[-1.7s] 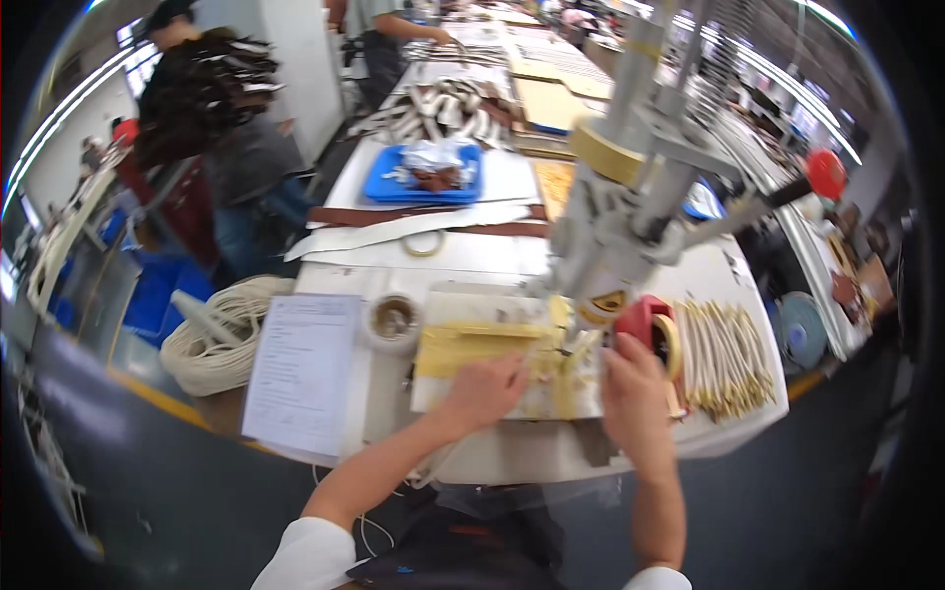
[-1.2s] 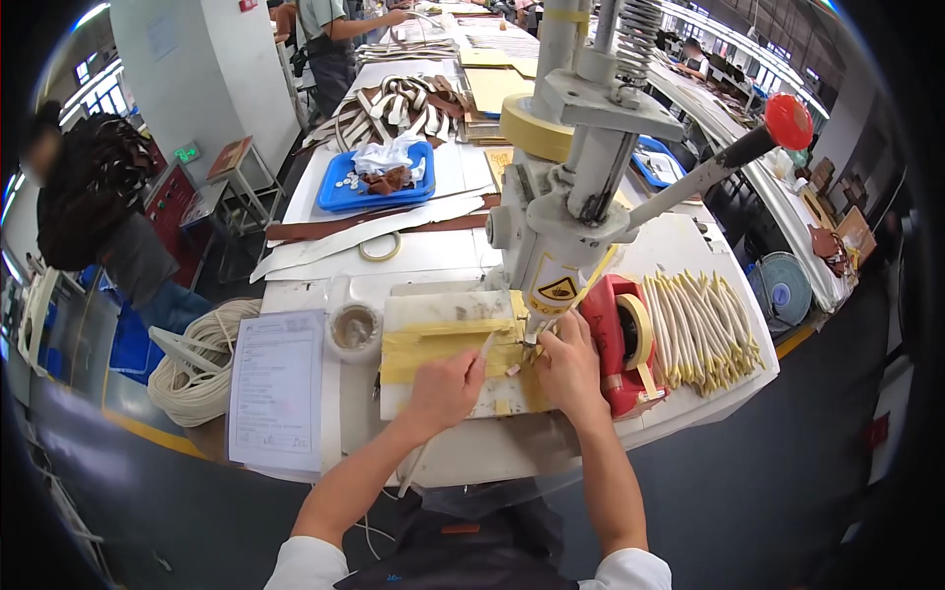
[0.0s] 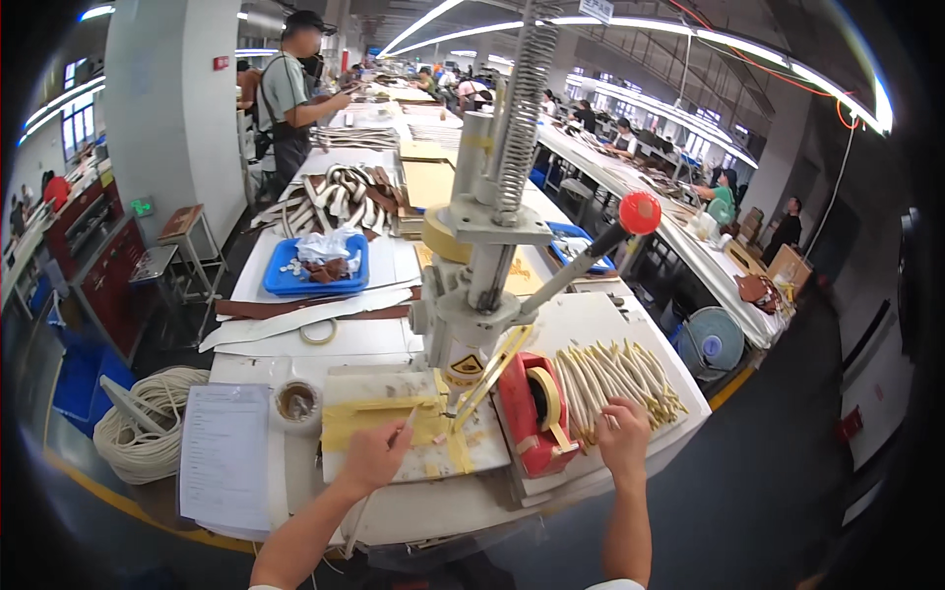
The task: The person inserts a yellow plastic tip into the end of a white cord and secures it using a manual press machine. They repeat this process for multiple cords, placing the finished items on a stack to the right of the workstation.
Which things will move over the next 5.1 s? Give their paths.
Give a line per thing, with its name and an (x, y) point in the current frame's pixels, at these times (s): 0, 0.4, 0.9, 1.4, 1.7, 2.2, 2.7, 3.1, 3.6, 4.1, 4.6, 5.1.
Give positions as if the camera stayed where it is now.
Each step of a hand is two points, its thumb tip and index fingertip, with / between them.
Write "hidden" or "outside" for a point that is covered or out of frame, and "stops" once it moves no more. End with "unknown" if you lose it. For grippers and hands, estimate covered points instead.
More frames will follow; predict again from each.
long white cord: (405, 428) (470, 520) (392, 552) (369, 457) (375, 458) (374, 461) (376, 461) (380, 460) (476, 514) (449, 495) (474, 485) (494, 498)
piece of yellow tape: hidden hidden hidden hidden hidden hidden hidden hidden (556, 433) (557, 445) (571, 454) (443, 547)
left hand: (409, 430)/(406, 430) (462, 530)/(466, 512) (297, 571)/(288, 551) (295, 465)/(295, 456) (304, 469)/(303, 463) (312, 474)/(312, 467) (312, 472)/(312, 465) (308, 466)/(307, 462) (403, 533)/(407, 529) (390, 525)/(396, 530) (398, 526)/(404, 526) (422, 538)/(429, 529)
right hand: (611, 414)/(609, 408) (486, 529)/(480, 508) (522, 513)/(526, 501) (439, 462)/(442, 453) (444, 462)/(444, 453) (445, 459)/(445, 449) (442, 460)/(445, 450) (460, 478)/(461, 456) (565, 436)/(563, 446) (570, 456)/(573, 473) (582, 468)/(580, 476) (444, 553)/(458, 551)

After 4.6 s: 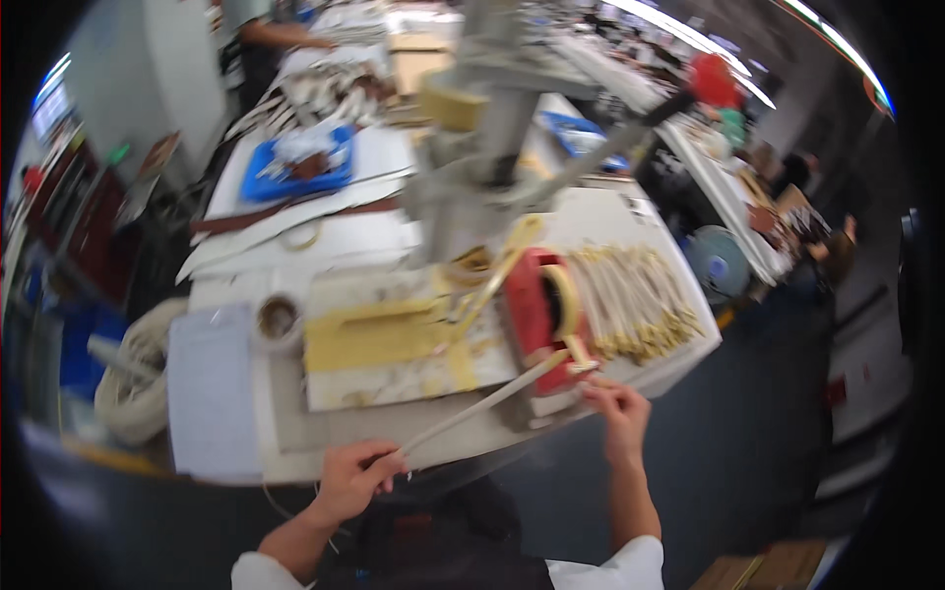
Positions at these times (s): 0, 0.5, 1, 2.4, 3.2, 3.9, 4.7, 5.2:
long white cord: (480, 406) (504, 426) (515, 433) (521, 442) (517, 474) (527, 467) (556, 484) (495, 458)
piece of yellow tape: (585, 370) (446, 484) (441, 478) (468, 501) (467, 496) (457, 485) (483, 519) (451, 493)
left hand: (396, 457)/(403, 455) (422, 474)/(430, 461) (427, 483)/(430, 464) (459, 515)/(459, 514) (431, 499)/(439, 474) (439, 496)/(436, 478) (467, 522)/(473, 536) (439, 493)/(449, 513)
right hand: (597, 388)/(593, 397) (447, 491)/(463, 489) (442, 485)/(464, 486) (467, 482)/(467, 480) (497, 513)/(464, 482) (469, 494)/(461, 475) (458, 470)/(457, 449) (458, 494)/(444, 489)

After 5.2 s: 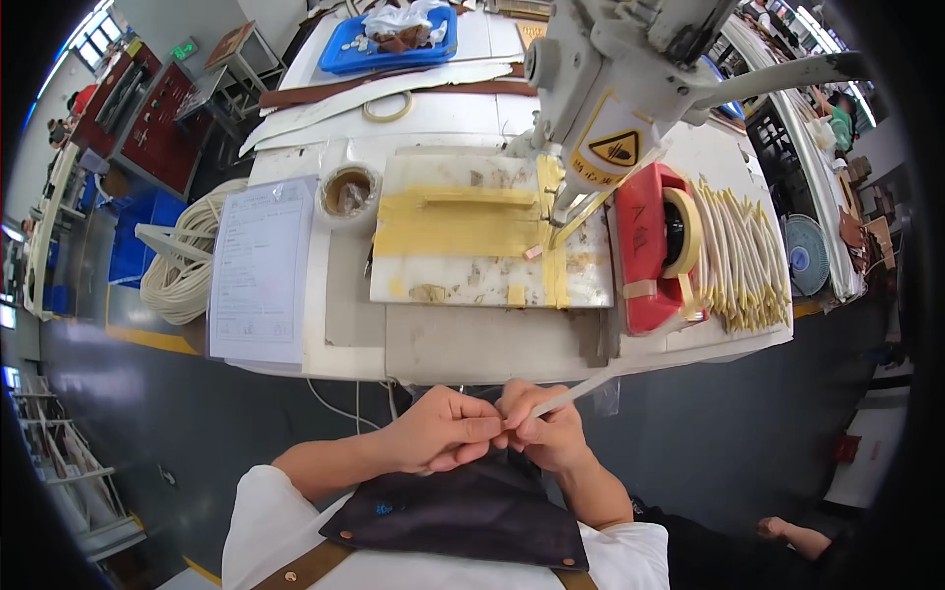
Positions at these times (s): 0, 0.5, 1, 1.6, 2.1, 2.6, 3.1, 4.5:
press lever with red knob: (794, 74) (794, 74) (794, 74) (794, 74) (794, 74) (794, 74) (794, 74) (754, 226)
long white cord: (569, 395) (528, 299) (544, 259) (525, 250) (528, 251) (528, 250) stops
piece of yellow tape: (509, 425) (511, 309) (542, 261) (535, 243) (540, 241) (540, 240) (538, 239) (532, 238)
left hand: (496, 422)/(499, 446) (414, 375)/(431, 368) (474, 331)/(472, 324) (469, 296)/(475, 279) (472, 293)/(491, 266) (478, 284)/(508, 252) stops
right hand: (518, 429)/(504, 419) (567, 264)/(540, 257) (564, 240)/(579, 207) (566, 224)/(585, 204) (580, 213)/(586, 199) (585, 207)/(588, 193) (582, 207)/(586, 189) (841, 375)/(797, 375)

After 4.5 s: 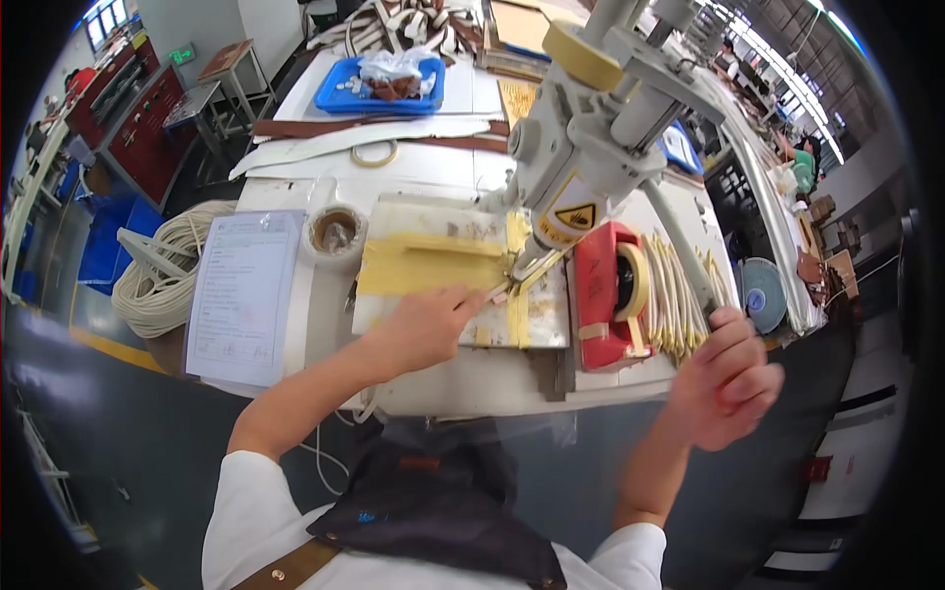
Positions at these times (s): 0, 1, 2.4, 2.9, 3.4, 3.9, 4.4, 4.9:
press lever with red knob: (694, 280) (765, 150) stops
long white cord: (496, 292) (434, 286) (448, 412) (424, 312) (427, 313) (421, 311) (417, 300) (414, 294)
left hand: (455, 319)/(481, 292) (426, 308)/(419, 304) (379, 422)/(379, 408) (345, 307)/(343, 296) (350, 309)/(351, 301) (344, 308)/(345, 303) (331, 296)/(333, 283) (334, 291)/(335, 281)
right hand: (774, 390)/(734, 394) (537, 294)/(538, 273) (517, 413)/(522, 401) (500, 327)/(504, 319) (503, 328)/(507, 319) (496, 325)/(501, 315) (478, 315)/(484, 314) (481, 314)/(488, 313)

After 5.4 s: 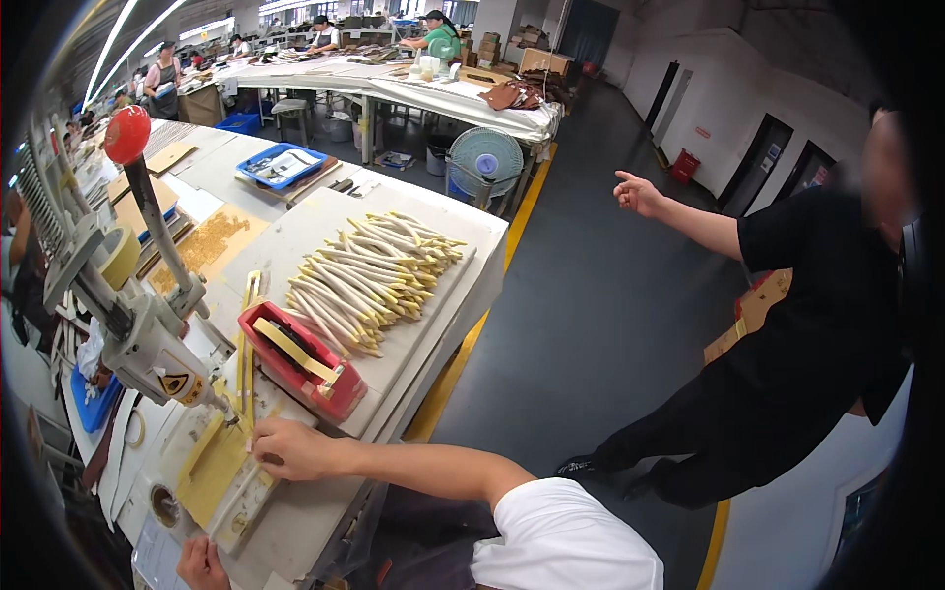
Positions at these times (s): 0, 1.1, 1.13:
left hand: (209, 544)/(203, 536) (215, 557)/(212, 555) (217, 560)/(215, 557)

